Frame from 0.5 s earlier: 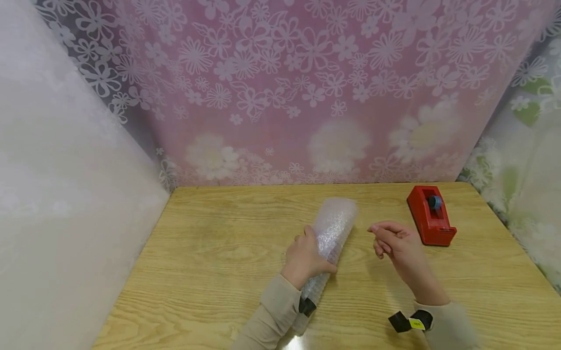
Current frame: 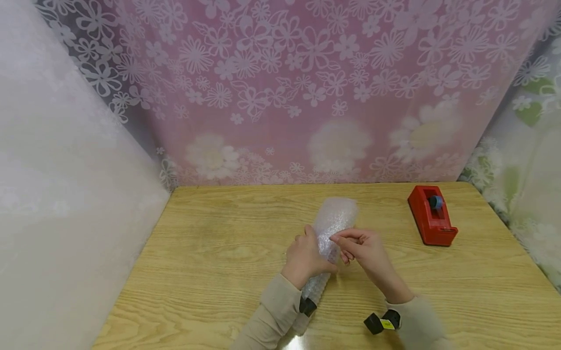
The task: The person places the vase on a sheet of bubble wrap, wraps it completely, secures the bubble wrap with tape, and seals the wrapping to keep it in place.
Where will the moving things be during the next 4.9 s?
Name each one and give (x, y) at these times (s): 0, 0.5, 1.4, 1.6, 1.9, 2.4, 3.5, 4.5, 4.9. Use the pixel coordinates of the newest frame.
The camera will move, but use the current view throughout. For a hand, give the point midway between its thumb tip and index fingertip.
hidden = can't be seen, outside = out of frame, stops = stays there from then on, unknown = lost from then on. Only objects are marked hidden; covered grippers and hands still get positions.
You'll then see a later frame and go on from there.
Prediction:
left hand: (331, 251) (332, 251) (332, 252) (332, 252) (332, 250) (331, 249) (330, 249) (320, 229) (317, 222)
right hand: (339, 239) (330, 247) (335, 246) (336, 246) (335, 250) (337, 252) (341, 246) (340, 236) (337, 226)

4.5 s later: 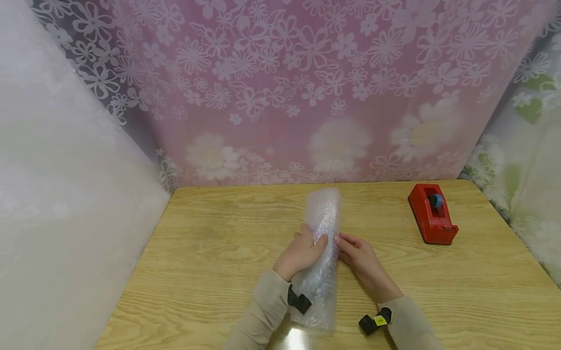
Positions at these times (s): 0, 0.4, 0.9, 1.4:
bubble-wrapped vase: (320, 257) (320, 248) (320, 240) (320, 241)
left hand: (320, 229) (317, 221) (319, 215) (315, 220)
right hand: (340, 235) (337, 226) (337, 220) (336, 220)

